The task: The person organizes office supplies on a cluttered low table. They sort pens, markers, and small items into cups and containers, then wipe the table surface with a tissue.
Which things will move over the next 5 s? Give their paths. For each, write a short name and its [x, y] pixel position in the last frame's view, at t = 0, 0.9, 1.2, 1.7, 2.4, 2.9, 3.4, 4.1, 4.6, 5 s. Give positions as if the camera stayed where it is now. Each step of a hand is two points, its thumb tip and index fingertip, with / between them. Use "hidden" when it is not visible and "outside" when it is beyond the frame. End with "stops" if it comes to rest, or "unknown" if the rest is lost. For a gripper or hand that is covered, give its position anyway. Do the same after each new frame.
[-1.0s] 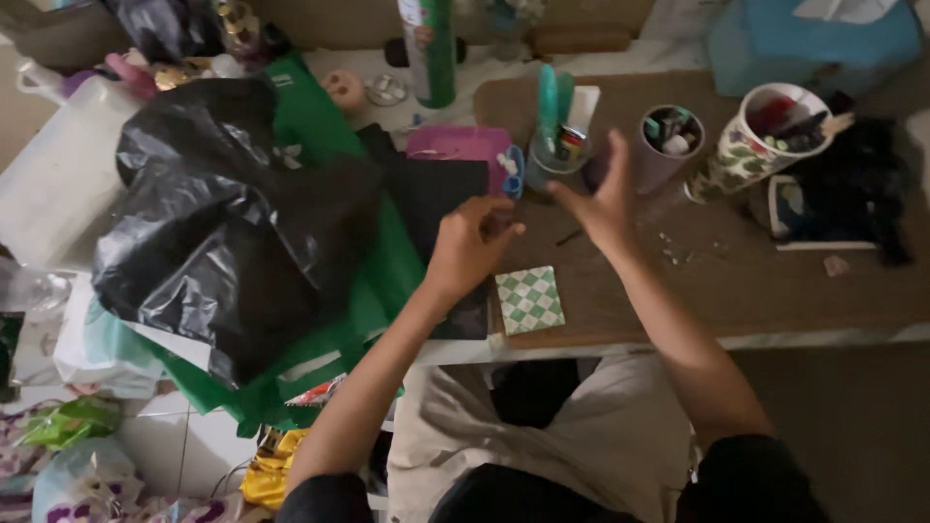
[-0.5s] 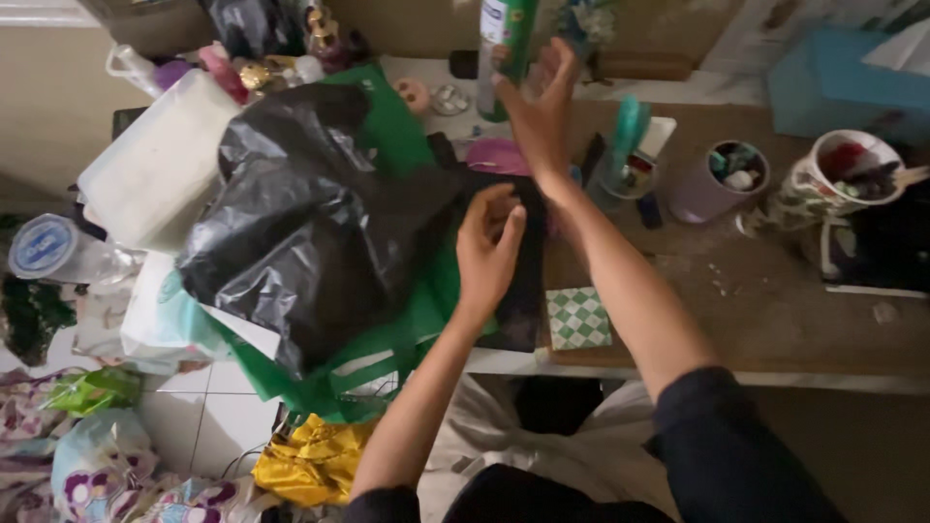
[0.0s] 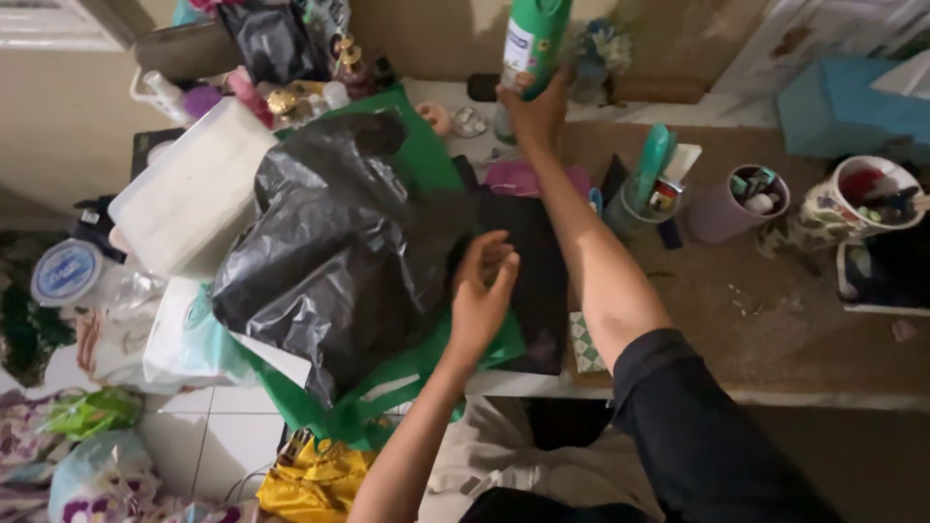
green spray can: [529, 55] outside outside outside outside stops
white tissue: [907, 77] [907, 77] [907, 77] [907, 77] [907, 77] [907, 77] [905, 69] [702, 109] [698, 128] [674, 85]
left hand: [513, 259]/[504, 237] [705, 293]/[702, 270] [783, 324]/[786, 301] [806, 336]/[826, 311] [707, 238]/[704, 228] outside/[569, 5] [621, 11]/[617, 10] [702, 88]/[701, 87] [581, 114]/[576, 112] [571, 114]/[567, 117]
right hand: [499, 88]/[552, 64] outside outside outside outside [924, 92]/outside outside [725, 86]/[734, 76] [649, 138]/[651, 134] [633, 118]/[630, 116]

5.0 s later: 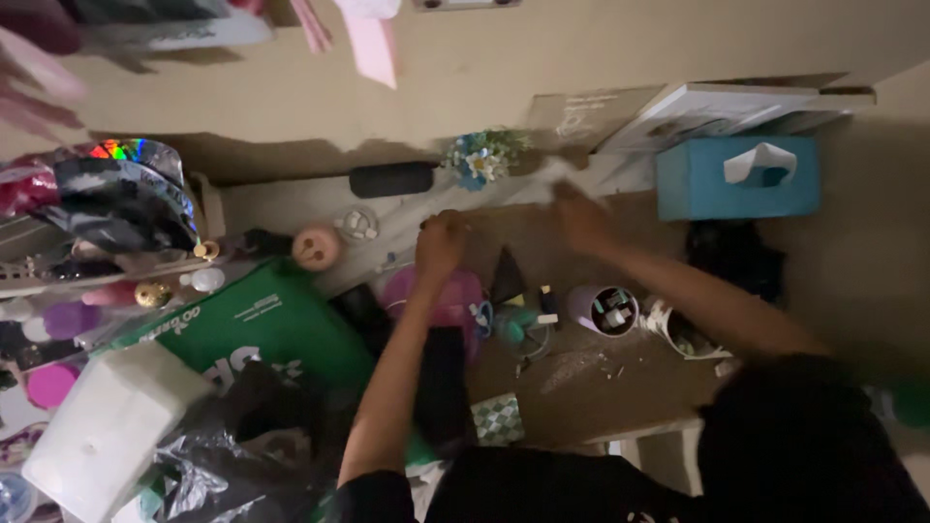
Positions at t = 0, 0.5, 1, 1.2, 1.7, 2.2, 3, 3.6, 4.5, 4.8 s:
white tissue: [559, 179] [404, 207] [411, 218] [384, 253] [398, 228] [410, 204] [376, 208] [381, 206] [394, 249] [395, 248]
black oblong case: [391, 179] [391, 179] [377, 196] [374, 198] [374, 224] [364, 250] [391, 294] [357, 278] [97, 286] hidden
left hand: [460, 224]/[459, 221] [401, 251]/[407, 244] [381, 235]/[358, 190] [363, 206]/[348, 183] [380, 252]/[352, 236] [368, 270]/[341, 247] [442, 280]/[423, 259] [359, 310]/[323, 291] [110, 327]/[64, 321] [108, 305]/[112, 297]
right hand: [524, 219]/[522, 211] [406, 250]/[395, 239] [427, 257]/[417, 238] [400, 282]/[387, 266] [410, 246]/[397, 236] [435, 223]/[420, 213] [394, 238]/[385, 223] [393, 221]/[389, 214] [418, 261]/[401, 252] [418, 263]/[403, 253]

